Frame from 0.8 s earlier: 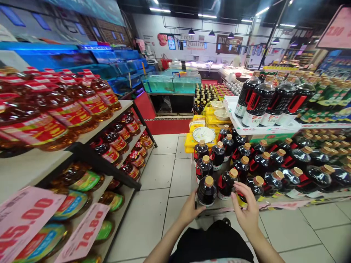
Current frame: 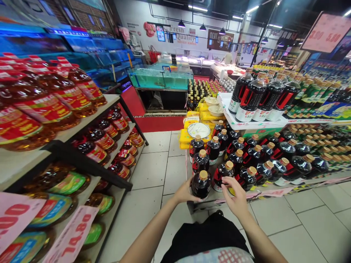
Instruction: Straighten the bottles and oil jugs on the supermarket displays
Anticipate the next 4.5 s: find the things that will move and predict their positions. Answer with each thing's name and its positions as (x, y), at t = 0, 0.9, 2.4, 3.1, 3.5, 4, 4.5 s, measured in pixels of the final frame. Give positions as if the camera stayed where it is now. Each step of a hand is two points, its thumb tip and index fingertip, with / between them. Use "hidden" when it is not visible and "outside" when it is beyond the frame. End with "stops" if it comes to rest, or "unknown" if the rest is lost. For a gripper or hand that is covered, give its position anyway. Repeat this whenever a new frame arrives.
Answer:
dark soy sauce bottle with tan cap: (213, 148) (213, 148) (213, 148) (213, 148) (213, 148) (214, 151) (219, 154)
left hand: (200, 202)/(199, 174) (205, 204)/(199, 185) (208, 197)/(198, 177) (199, 165)/(197, 160) (202, 164)/(196, 159) (203, 166)/(198, 157) (207, 165)/(201, 155)
right hand: (224, 186)/(222, 180) (201, 203)/(216, 176) (208, 186)/(205, 165) (223, 176)/(227, 152) (218, 139)/(218, 130) (217, 143)/(221, 140) (222, 146)/(223, 142)

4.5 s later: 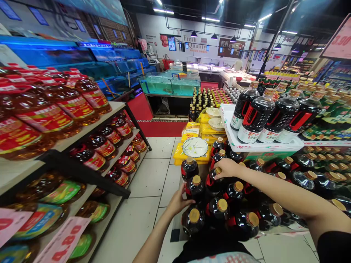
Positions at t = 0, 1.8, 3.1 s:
left hand: (193, 202)/(189, 185) (203, 162)/(203, 156) (194, 256)/(190, 215)

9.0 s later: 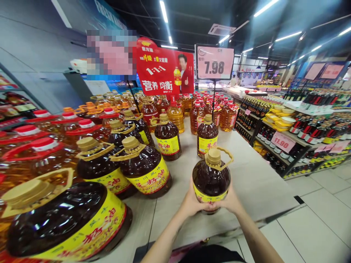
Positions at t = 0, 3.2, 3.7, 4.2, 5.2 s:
dark oil jug with yellow label: (211, 183) (194, 187) (196, 169) (196, 154) (194, 152)
dark oil jug with yellow label: (145, 169) (145, 169) (145, 169) (145, 169) (156, 167)
left hand: (213, 205)/(195, 173) (194, 199)/(186, 181) (198, 192)/(183, 167) (198, 172)/(185, 152) unknown
right hand: (212, 205)/(225, 171) (211, 181)/(198, 163) (204, 185)/(201, 162) (201, 163)/(202, 147) (157, 177)/(172, 152)

